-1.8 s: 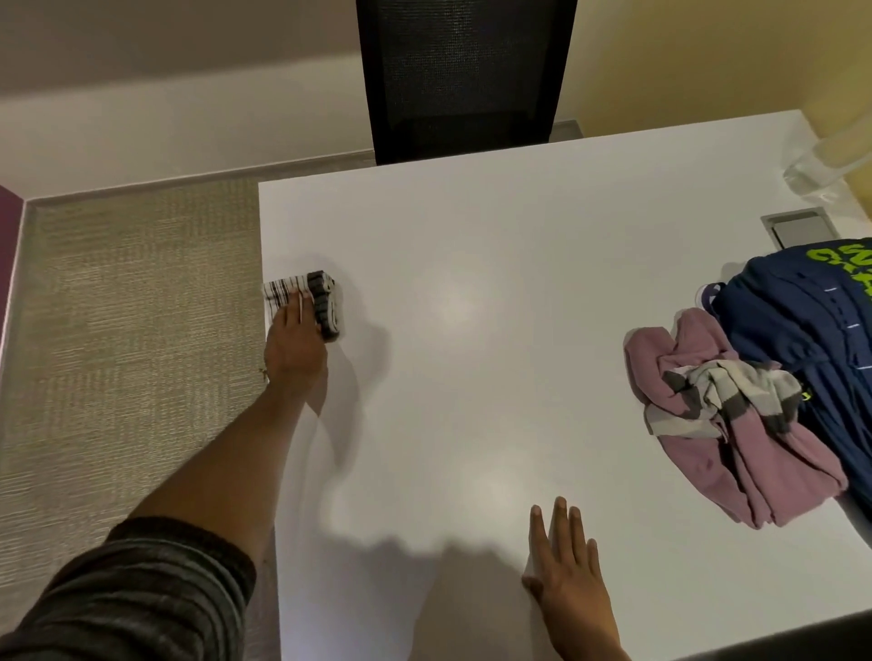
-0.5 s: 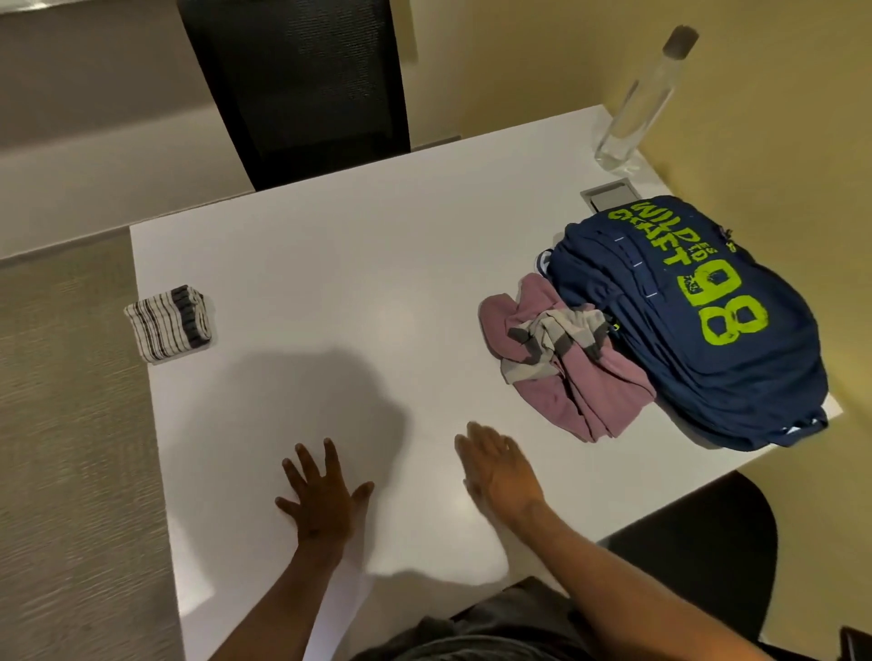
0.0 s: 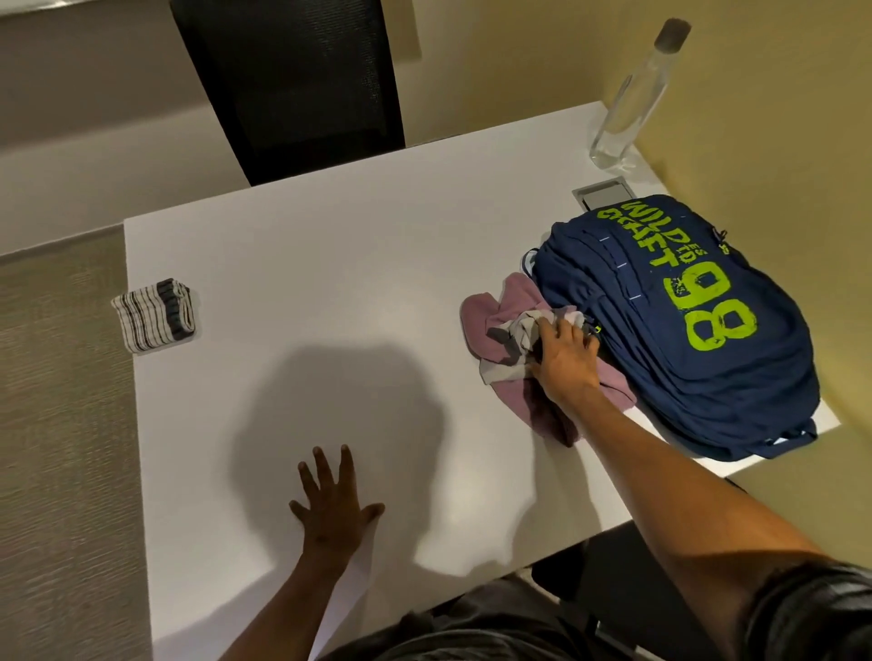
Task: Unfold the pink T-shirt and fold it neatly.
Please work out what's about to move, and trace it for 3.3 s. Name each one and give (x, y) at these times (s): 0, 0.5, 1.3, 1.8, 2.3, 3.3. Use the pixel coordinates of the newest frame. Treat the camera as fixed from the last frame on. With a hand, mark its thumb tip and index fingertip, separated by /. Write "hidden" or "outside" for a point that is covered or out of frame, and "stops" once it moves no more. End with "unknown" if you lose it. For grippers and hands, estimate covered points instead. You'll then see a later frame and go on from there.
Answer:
pink T-shirt with grey stripes: (540, 358) (480, 414) (412, 465) (420, 478) (417, 481) (323, 339)
left hand: (384, 503)/(340, 449) (383, 468)/(346, 440) (341, 383)/(348, 396) (339, 410)/(360, 396) (401, 419)/(415, 328) (46, 73)/(78, 85)
right hand: (540, 368)/(548, 330) (497, 434)/(483, 404) (423, 412)/(414, 411) (389, 371)/(389, 402) (408, 306)/(390, 352) (686, 211)/(641, 194)

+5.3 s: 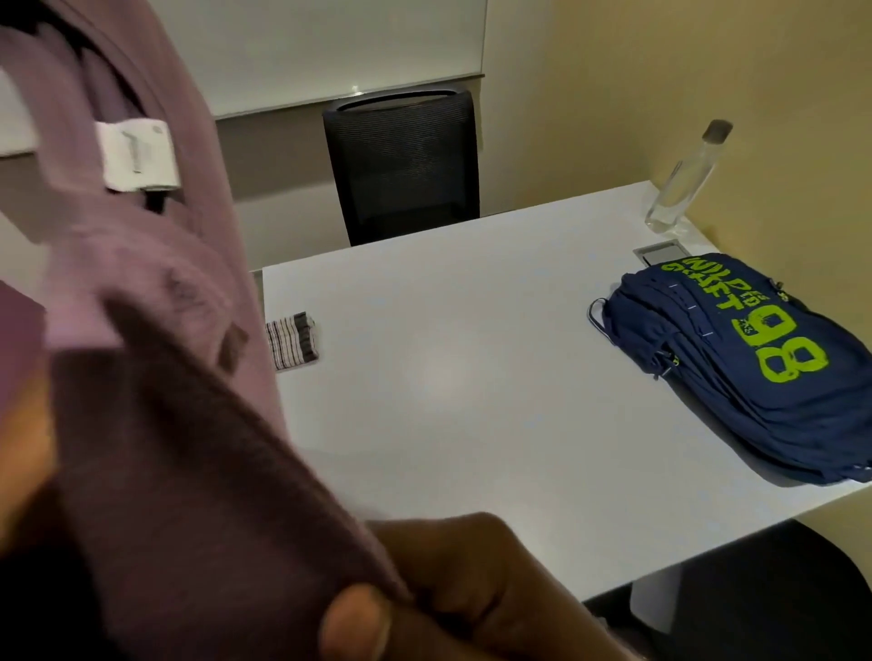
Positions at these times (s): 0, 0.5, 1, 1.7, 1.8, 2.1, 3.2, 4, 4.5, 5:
pink T-shirt with grey stripes: hidden (436, 453) (466, 418) (478, 416) (471, 408) (472, 400) (484, 400) (456, 439) (458, 441) (452, 447)

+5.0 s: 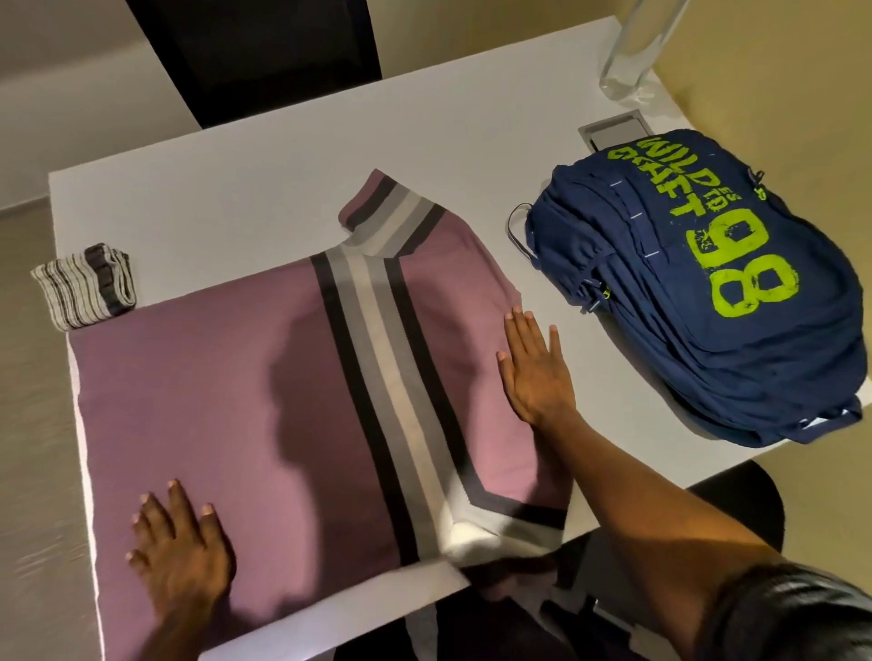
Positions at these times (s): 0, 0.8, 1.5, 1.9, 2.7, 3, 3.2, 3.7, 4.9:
pink T-shirt with grey stripes: (313, 423) (317, 432) (321, 433) (327, 435) (328, 427) (328, 426) (327, 428) (327, 423) (311, 376)
left hand: (204, 512)/(173, 491) (423, 585)/(427, 551) (496, 570)/(496, 565) (457, 508)/(470, 503) (456, 493)/(458, 496) (448, 484)/(446, 477) (470, 505)/(473, 483) (379, 586)/(396, 532) (83, 536)/(94, 527)
right hand: (505, 351)/(513, 318) (570, 518)/(584, 536) (566, 551)/(566, 543) (538, 518)/(548, 516) (556, 452)/(554, 453) (546, 436)/(547, 434) (536, 446)/(535, 453) (534, 522)/(528, 490) (549, 375)/(539, 377)

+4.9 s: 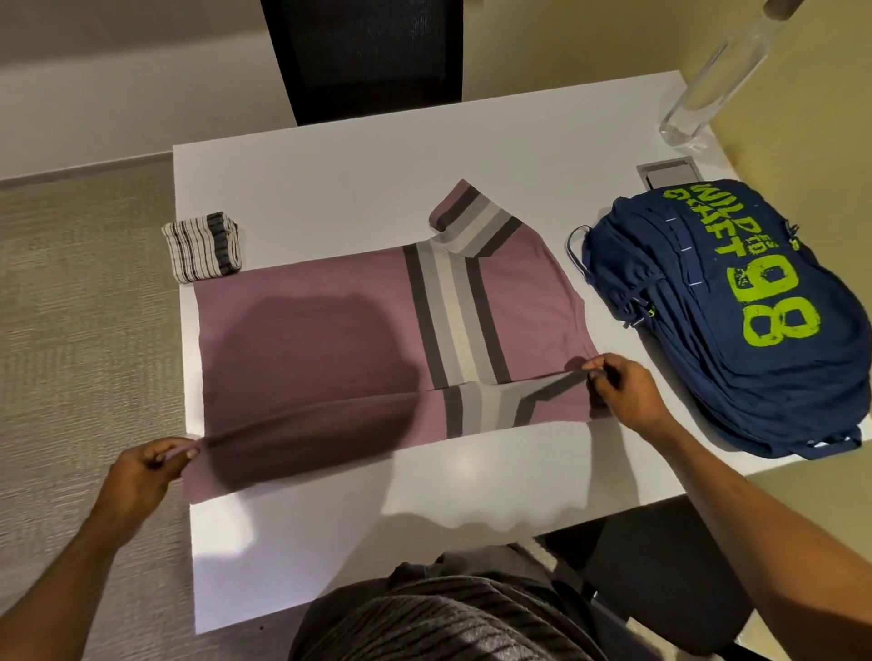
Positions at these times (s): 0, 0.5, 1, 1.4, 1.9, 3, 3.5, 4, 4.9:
pink T-shirt with grey stripes: (395, 348) (390, 342) (393, 335) (396, 339) (397, 343) (400, 404) (417, 415) (419, 403) (408, 415)
left hand: (192, 454)/(200, 449) (212, 410)/(207, 418) (339, 410)/(331, 379) (324, 419)/(306, 386) (269, 428)/(235, 404) (335, 377)/(319, 346) (424, 313)/(419, 290) (489, 269)/(486, 257) (463, 362)/(466, 347)
right hand: (596, 374)/(587, 375) (569, 340)/(567, 342) (432, 397)/(439, 363) (464, 406)/(468, 371) (533, 386)/(569, 364) (494, 309)/(507, 290) (488, 243)/(488, 236) (523, 239)/(521, 239) (513, 353)/(515, 333)

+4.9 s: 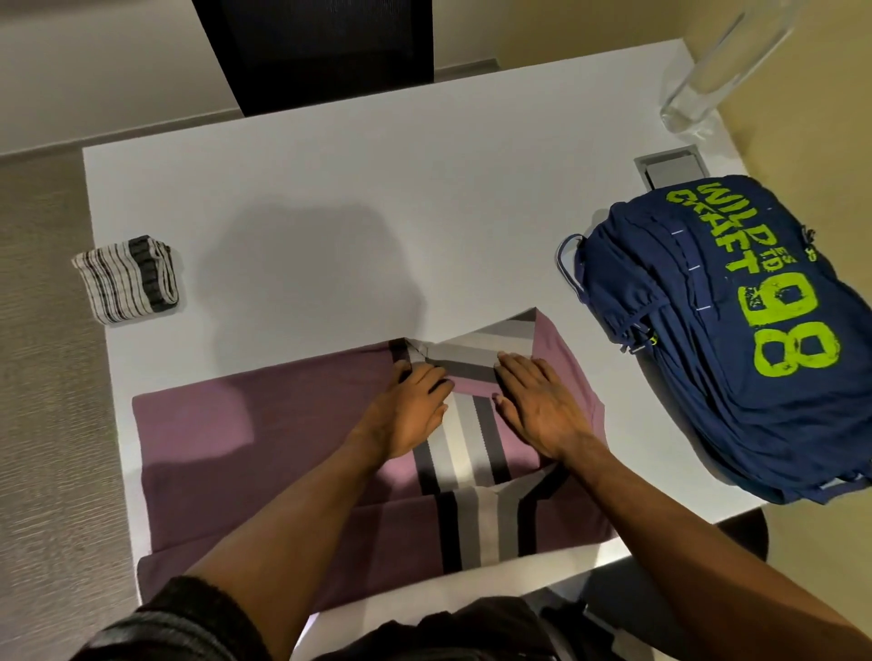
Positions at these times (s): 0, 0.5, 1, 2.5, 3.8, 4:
left hand: (443, 405)/(446, 385) (348, 378)/(349, 348) (237, 391)/(234, 387) (182, 503)/(174, 481) (217, 461)/(186, 440) (229, 477)/(197, 457)
right hand: (499, 394)/(501, 366) (509, 335)/(503, 315) (520, 329)/(518, 324) (558, 421)/(558, 406) (524, 384)/(547, 348) (526, 368)/(544, 335)

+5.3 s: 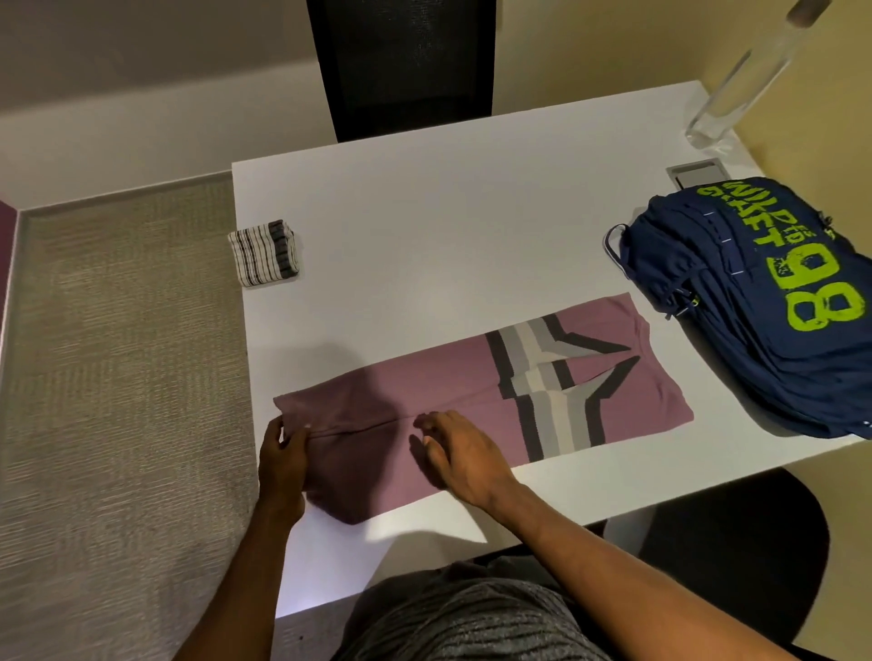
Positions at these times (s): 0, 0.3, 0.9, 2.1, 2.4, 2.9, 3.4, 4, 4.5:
pink T-shirt with grey stripes: (488, 406) (527, 393) (543, 383) (549, 391) (543, 394) (548, 389) (551, 385) (499, 402) (488, 404)
left hand: (310, 423)/(302, 411) (395, 392)/(395, 380) (469, 412)/(462, 377) (538, 460)/(536, 437) (543, 466)/(539, 442) (547, 457)/(541, 450) (572, 350)/(574, 360) (459, 327)/(461, 344) (438, 356)/(424, 355)
right hand: (418, 433)/(418, 425) (383, 399)/(384, 397) (503, 364)/(489, 357) (624, 400)/(635, 393) (664, 410)/(696, 412) (669, 395)/(675, 405) (631, 370)/(640, 365) (485, 475)/(474, 455) (471, 477)/(465, 454)

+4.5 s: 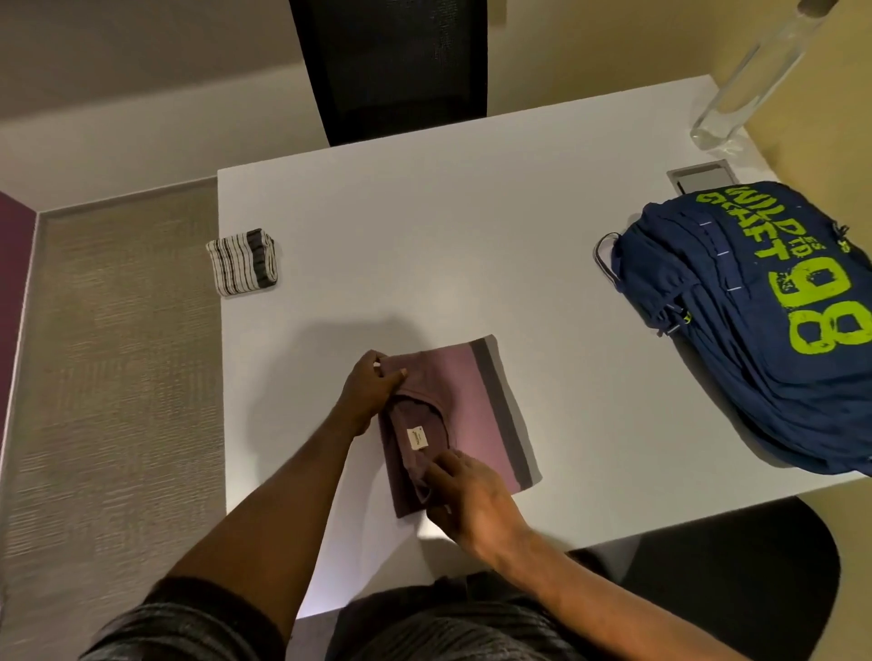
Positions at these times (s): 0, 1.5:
left hand: (406, 371)/(394, 369) (427, 391)/(399, 361)
right hand: (424, 502)/(419, 478) (466, 392)/(475, 355)

